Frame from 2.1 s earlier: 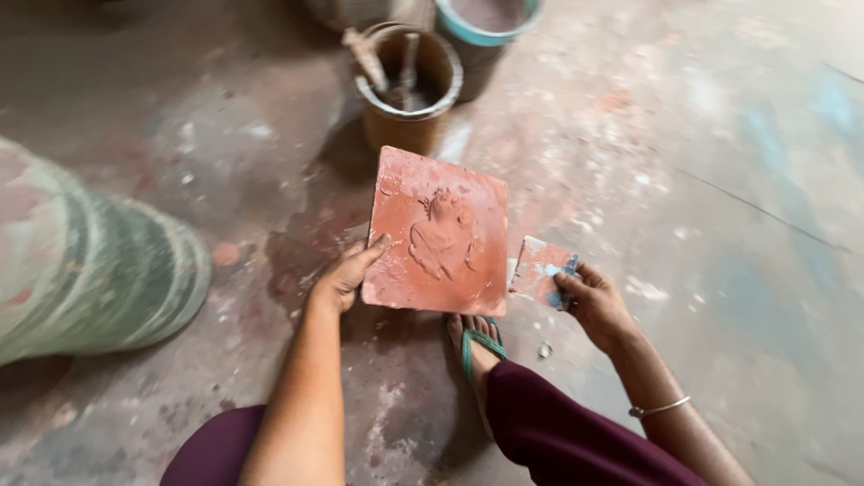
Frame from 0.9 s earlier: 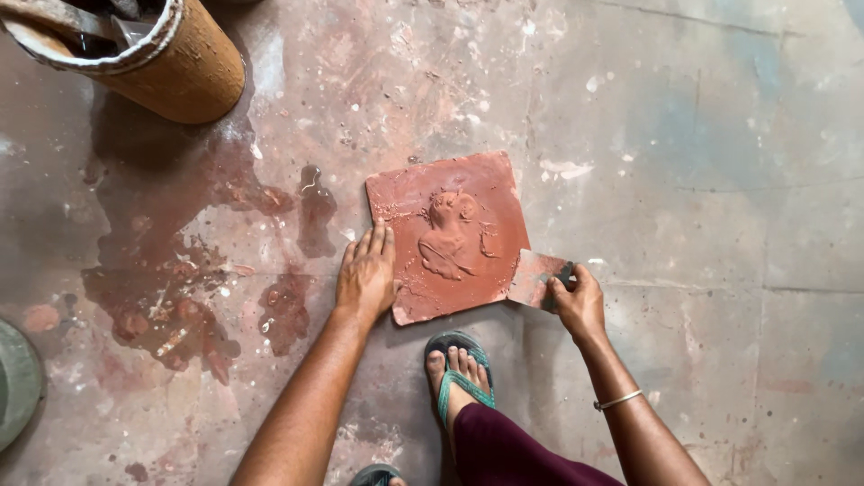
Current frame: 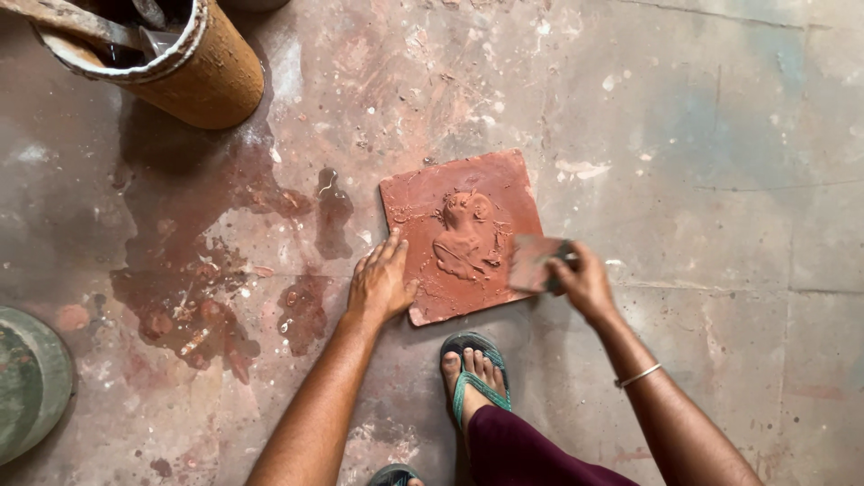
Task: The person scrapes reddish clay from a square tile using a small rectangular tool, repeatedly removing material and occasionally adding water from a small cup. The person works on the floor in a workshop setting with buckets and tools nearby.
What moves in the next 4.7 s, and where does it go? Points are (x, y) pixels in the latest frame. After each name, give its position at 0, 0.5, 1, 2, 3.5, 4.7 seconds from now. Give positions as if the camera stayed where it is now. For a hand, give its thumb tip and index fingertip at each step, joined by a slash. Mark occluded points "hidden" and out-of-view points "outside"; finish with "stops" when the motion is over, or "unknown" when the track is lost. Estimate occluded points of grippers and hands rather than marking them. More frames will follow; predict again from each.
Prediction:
square reddish clay-coated tile: (463, 238) (469, 241) (472, 243) (516, 247) (541, 207) (499, 228)
small rectangular metal scraper: (539, 265) (526, 260) (543, 276) (545, 325) (573, 284) (565, 257)
left hand: (413, 285)/(401, 241) (421, 283)/(403, 240) (424, 280)/(402, 238) (480, 336)/(474, 324) (394, 308)/(377, 294) (450, 272)/(433, 261)
right hand: (548, 262)/(549, 254) (547, 249)/(548, 242) (553, 275)/(552, 269) (553, 329)/(554, 327) (583, 286)/(588, 287) (580, 259)/(582, 258)

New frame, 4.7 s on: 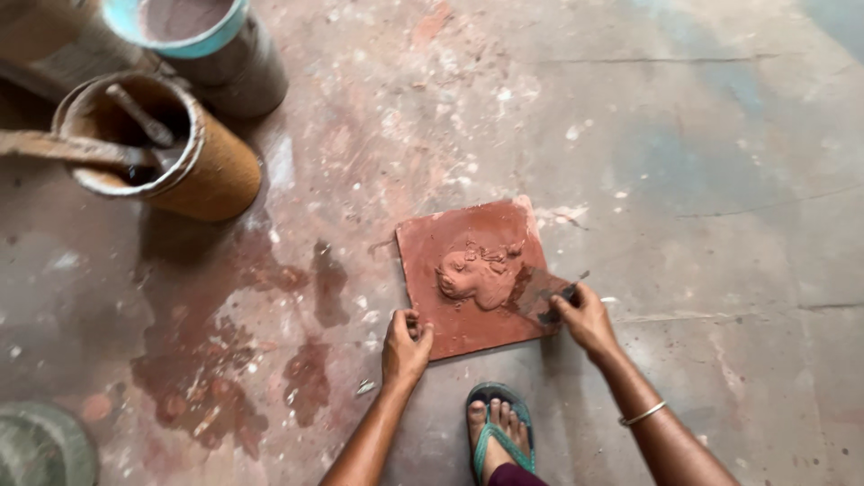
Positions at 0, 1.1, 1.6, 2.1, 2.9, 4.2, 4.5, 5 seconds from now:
small rectangular metal scraper: (543, 297) (532, 320) (519, 291) (515, 300) (514, 289) (493, 281) (502, 252) (473, 268)
left hand: (431, 324)/(416, 315) (433, 308)/(425, 268) (444, 319)/(428, 276) (442, 306)/(428, 272) (447, 324)/(426, 281) (439, 315)/(426, 274) (443, 317)/(426, 276) (445, 321)/(427, 275)
right hand: (555, 297)/(559, 296) (553, 316)/(557, 312) (544, 286)/(544, 282) (541, 302)/(543, 299) (547, 283)/(546, 281) (538, 263)/(538, 258) (535, 245)/(534, 243) (517, 239)/(515, 245)

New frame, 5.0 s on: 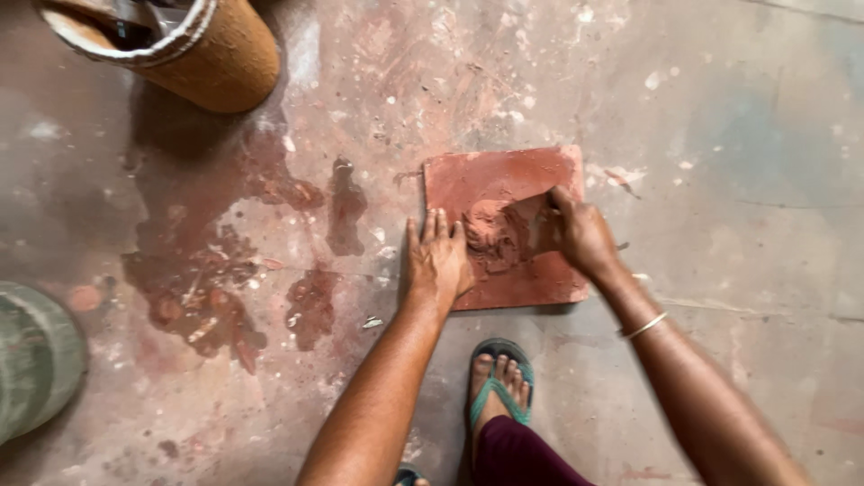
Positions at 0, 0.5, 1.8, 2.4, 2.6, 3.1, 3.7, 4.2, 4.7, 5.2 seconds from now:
square reddish clay-coated tile: (505, 228) (505, 227) (504, 227) (509, 227) (509, 224) (506, 101) (528, 68) (492, 183) (495, 132) (498, 193)
small rectangular metal scraper: (535, 224) (520, 207) (617, 263) (601, 314) stops
left hand: (467, 269)/(455, 216) (469, 276)/(455, 217) (455, 271)/(453, 217) (454, 271)/(415, 242) (423, 265)/(395, 241) (427, 279)/(427, 259) (437, 285)/(435, 270) (423, 290)/(428, 278) (438, 288)/(445, 276) (387, 280)/(402, 240)
right hand: (564, 193)/(559, 199) (549, 194)/(542, 201) (640, 246)/(657, 234) (571, 216)/(568, 217) (550, 211)/(545, 202) (523, 196)/(492, 160) (579, 95)/(540, 81) (525, 238)/(490, 206) (530, 129)/(522, 120) (612, 192)/(591, 198)

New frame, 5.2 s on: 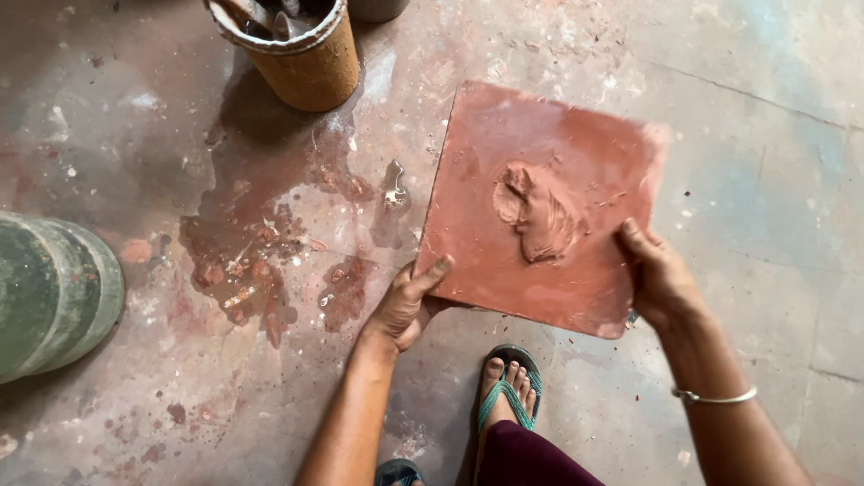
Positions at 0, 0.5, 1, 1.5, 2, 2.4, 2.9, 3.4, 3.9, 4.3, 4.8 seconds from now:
square reddish clay-coated tile: (540, 208) (455, 228) (460, 232) (483, 225) (490, 219) (481, 230) (481, 221) (487, 224) stops
small rectangular metal scraper: (632, 317) (626, 293) (626, 290) (507, 289) (501, 278) (531, 275) (496, 295) (544, 275) (575, 260) (564, 252) (523, 235)
left hand: (443, 261)/(447, 241) (420, 253)/(409, 274) (449, 247)/(422, 272) (485, 245)/(463, 237) (489, 250)/(474, 247) (472, 246)/(465, 254) (475, 254)/(452, 226) (477, 237)/(464, 213) (471, 248)/(462, 241) (485, 257)/(460, 232) (482, 269)/(459, 242)
right hand: (635, 220)/(615, 226) (616, 320)/(656, 289) (623, 303)/(651, 282) (507, 320)/(499, 290) (485, 301)/(499, 293) (519, 297)/(529, 280) (480, 318)/(497, 299) (534, 299)/(541, 272) (555, 291)/(553, 265) (555, 286)/(559, 265) (509, 259)/(522, 259)

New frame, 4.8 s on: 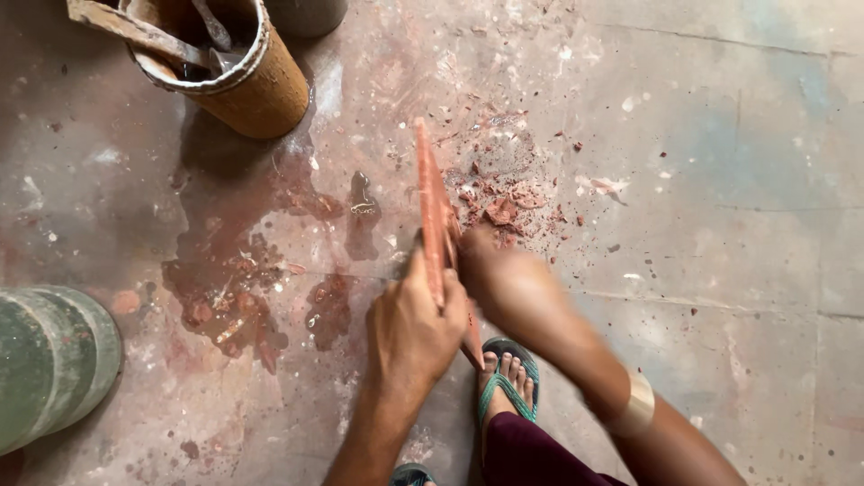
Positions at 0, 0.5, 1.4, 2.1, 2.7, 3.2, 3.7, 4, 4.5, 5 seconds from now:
square reddish clay-coated tile: (439, 232) (435, 239) (402, 252) (381, 246) (378, 244) (379, 242) (374, 239) stops
small rectangular metal scraper: (455, 243) (459, 239) (490, 214) (424, 222) (438, 184) (441, 187) (417, 219) (417, 197) (404, 211) (385, 247)
left hand: (440, 276)/(417, 250) (459, 286)/(437, 258) (356, 297)/(351, 268) (350, 218)/(344, 212) (346, 220)/(340, 218) (353, 218)/(347, 216) (342, 215)/(337, 211) stops
right hand: (467, 261)/(480, 258) (449, 230)/(461, 228) (511, 215)/(507, 215) (442, 208)/(436, 217) (457, 179)/(452, 187) (459, 187)/(454, 190) (438, 199)/(433, 212) (436, 188)/(434, 196) (422, 212)/(408, 211) (409, 225)/(403, 232)

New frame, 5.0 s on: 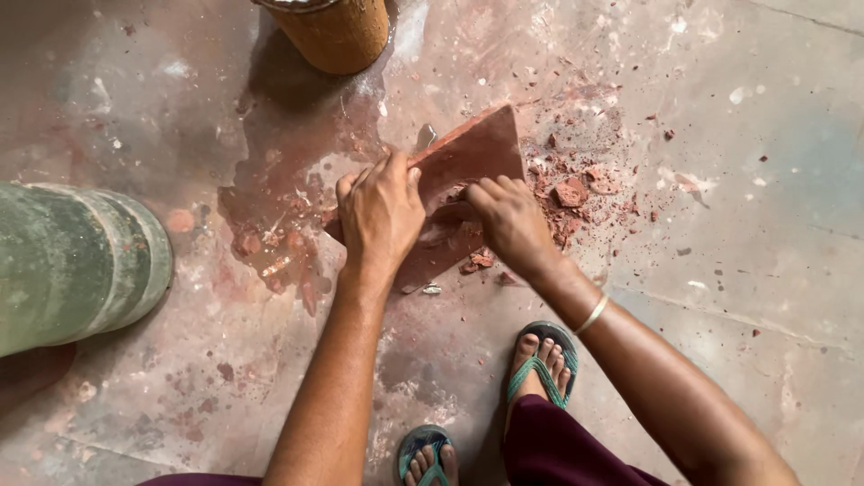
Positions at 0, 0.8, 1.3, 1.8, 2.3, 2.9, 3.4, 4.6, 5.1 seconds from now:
small rectangular metal scraper: (455, 209) (455, 209) (452, 213) (444, 246) (456, 207) (653, 215) (654, 227) (574, 163) (547, 204)
left hand: (414, 173)/(406, 163) (418, 173)/(409, 157) (418, 177)/(410, 167) (421, 178)/(414, 169) (404, 173)/(396, 168) (419, 190)/(409, 180) (422, 199)/(412, 192) (406, 186)/(395, 184) (408, 184)/(394, 187)
right hand: (485, 191)/(477, 196) (484, 184)/(476, 194) (463, 208)/(452, 203) (450, 258)/(434, 252) (482, 187)/(472, 198) (675, 216)/(685, 204) (670, 218)/(674, 211) (603, 157)/(592, 160) (557, 205)/(558, 193)

